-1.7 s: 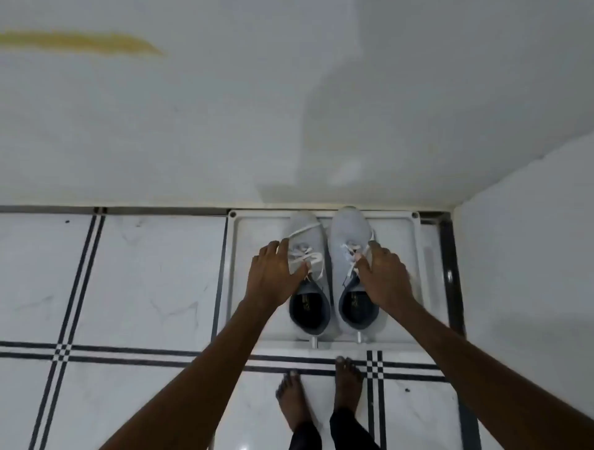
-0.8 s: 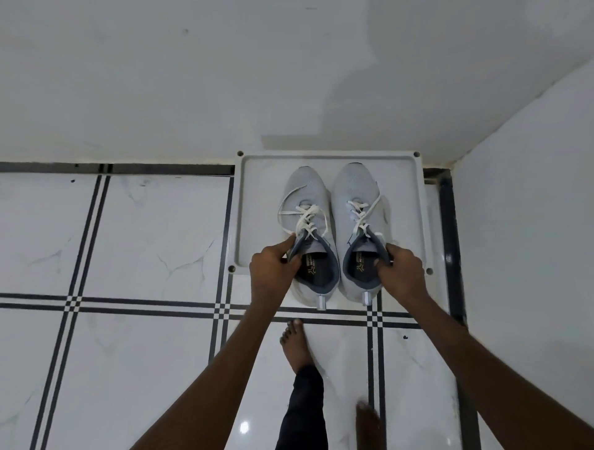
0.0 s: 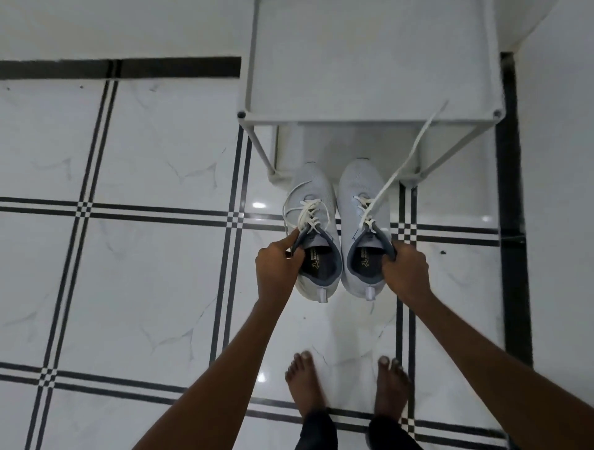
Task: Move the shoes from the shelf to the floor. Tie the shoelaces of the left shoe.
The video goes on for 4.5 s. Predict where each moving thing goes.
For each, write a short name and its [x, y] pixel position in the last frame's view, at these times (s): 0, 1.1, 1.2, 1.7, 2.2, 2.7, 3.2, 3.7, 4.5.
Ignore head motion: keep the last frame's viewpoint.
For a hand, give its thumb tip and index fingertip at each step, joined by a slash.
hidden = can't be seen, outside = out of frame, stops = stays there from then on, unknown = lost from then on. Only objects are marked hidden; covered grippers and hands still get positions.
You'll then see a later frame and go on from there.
gray sneaker with white laces: [314, 232] [272, 239] [272, 239] [272, 239] [272, 239] [265, 248] stops
gray sneaker with white laces: [365, 229] [333, 235] stops
left hand: [297, 248]/[300, 228] [266, 233]/[267, 233] [263, 227]/[263, 227] [247, 213]/[256, 213] [238, 213]/[245, 214] [236, 237]/[239, 238] [266, 231]/[273, 226] [262, 226]/[268, 227] [255, 223]/[259, 217]
right hand: [389, 258]/[386, 259] [280, 222]/[279, 224] [278, 215]/[277, 217] [294, 192]/[288, 196] [303, 204]/[297, 208] [308, 215]/[300, 216] [265, 207]/[261, 209] [258, 211]/[254, 213] [260, 227]/[254, 228]

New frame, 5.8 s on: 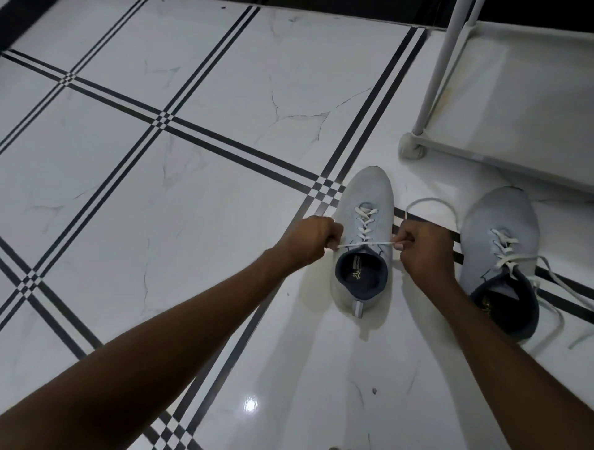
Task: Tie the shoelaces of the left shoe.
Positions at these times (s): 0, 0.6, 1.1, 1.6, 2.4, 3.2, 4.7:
left hand: [319, 239]/[328, 245] [309, 246]/[312, 251] [358, 205]/[364, 207] [361, 220]/[366, 218] [364, 221]/[366, 229] [342, 235]/[346, 239] [351, 256]/[343, 252]
right hand: [402, 249]/[394, 247] [409, 250]/[411, 253] [377, 216]/[377, 217] [377, 221]/[363, 207] [373, 230]/[379, 217] [403, 226]/[399, 226] [383, 239]/[374, 238]

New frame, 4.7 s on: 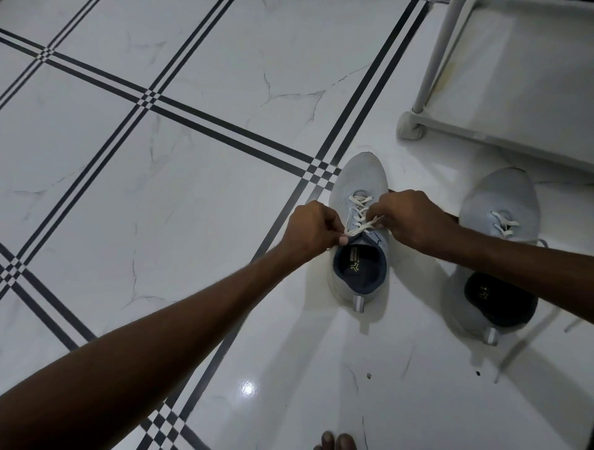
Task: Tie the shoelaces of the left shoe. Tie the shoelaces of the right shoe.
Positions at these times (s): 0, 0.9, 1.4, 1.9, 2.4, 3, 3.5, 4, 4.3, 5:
gray sneaker with white laces: [360, 229] [357, 230] [348, 238] stops
left hand: [347, 241]/[338, 236] [325, 239]/[328, 244] [331, 243]/[318, 242] [485, 232]/[492, 223] [519, 238]/[518, 238] [500, 212]/[516, 220] [497, 212]/[508, 221] [474, 207]/[480, 220] [502, 209]/[505, 220] [539, 213]/[516, 222]
right hand: [379, 224]/[370, 222] [390, 222]/[388, 234] [375, 235]/[379, 235] [528, 250]/[522, 244] [560, 272]/[554, 270] [540, 267]/[533, 264] [552, 281]/[552, 283] [568, 258]/[572, 277] [575, 240]/[554, 238] [539, 227]/[528, 228]

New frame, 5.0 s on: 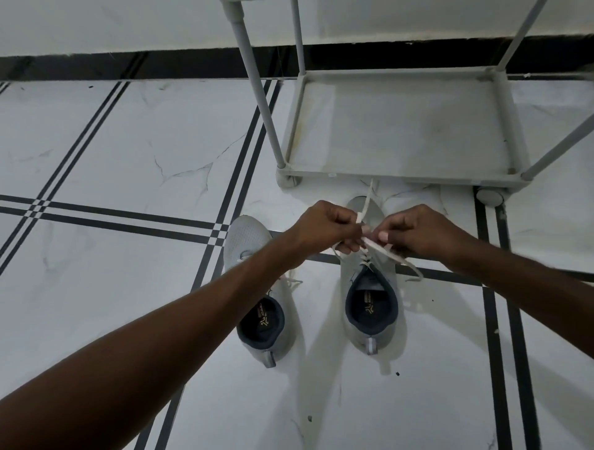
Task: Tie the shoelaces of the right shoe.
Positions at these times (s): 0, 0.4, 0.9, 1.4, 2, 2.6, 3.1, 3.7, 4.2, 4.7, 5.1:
gray sneaker with white laces: [368, 273] [368, 273] [364, 252] [363, 252] [363, 252] [363, 261] stops
left hand: [368, 228]/[360, 238] [355, 226]/[355, 227] [301, 269]/[299, 268] [297, 238]/[304, 244] [355, 260]/[350, 252] [328, 272]/[327, 271] [322, 256]/[325, 255] [350, 240]/[364, 231] [359, 246]/[369, 246] [367, 251]/[360, 257] [363, 243]/[364, 243]
right hand: [380, 236]/[373, 239] [362, 241]/[349, 239] [459, 255]/[446, 247] [416, 214]/[418, 218] [377, 252]/[370, 247] [392, 266]/[389, 265] [400, 258]/[394, 258] [374, 240]/[363, 232] [368, 245]/[358, 234] [374, 248]/[379, 242] [375, 252]/[361, 251]

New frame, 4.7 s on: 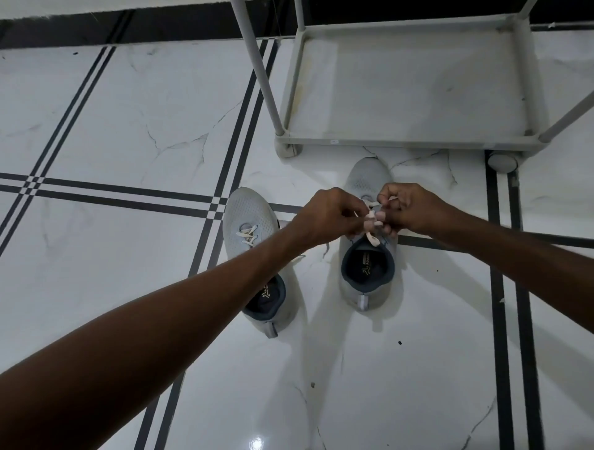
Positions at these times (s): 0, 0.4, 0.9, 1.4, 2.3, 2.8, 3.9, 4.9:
gray sneaker with white laces: [368, 232] [368, 232] [368, 232] [367, 234] [368, 237] [369, 237] [366, 234] [345, 236]
left hand: [370, 220]/[363, 226] [366, 213]/[367, 212] [328, 237]/[327, 238] [353, 247]/[343, 234] [335, 230]/[340, 230] [353, 238]/[346, 230] [330, 241]/[335, 250] [262, 290]/[250, 273]
right hand: [378, 217]/[383, 210] [379, 222]/[365, 221] [401, 220]/[400, 220] [391, 226]/[386, 224] [398, 229]/[393, 233] [393, 226]/[390, 230] [383, 233]/[389, 237] [352, 264]/[365, 230]

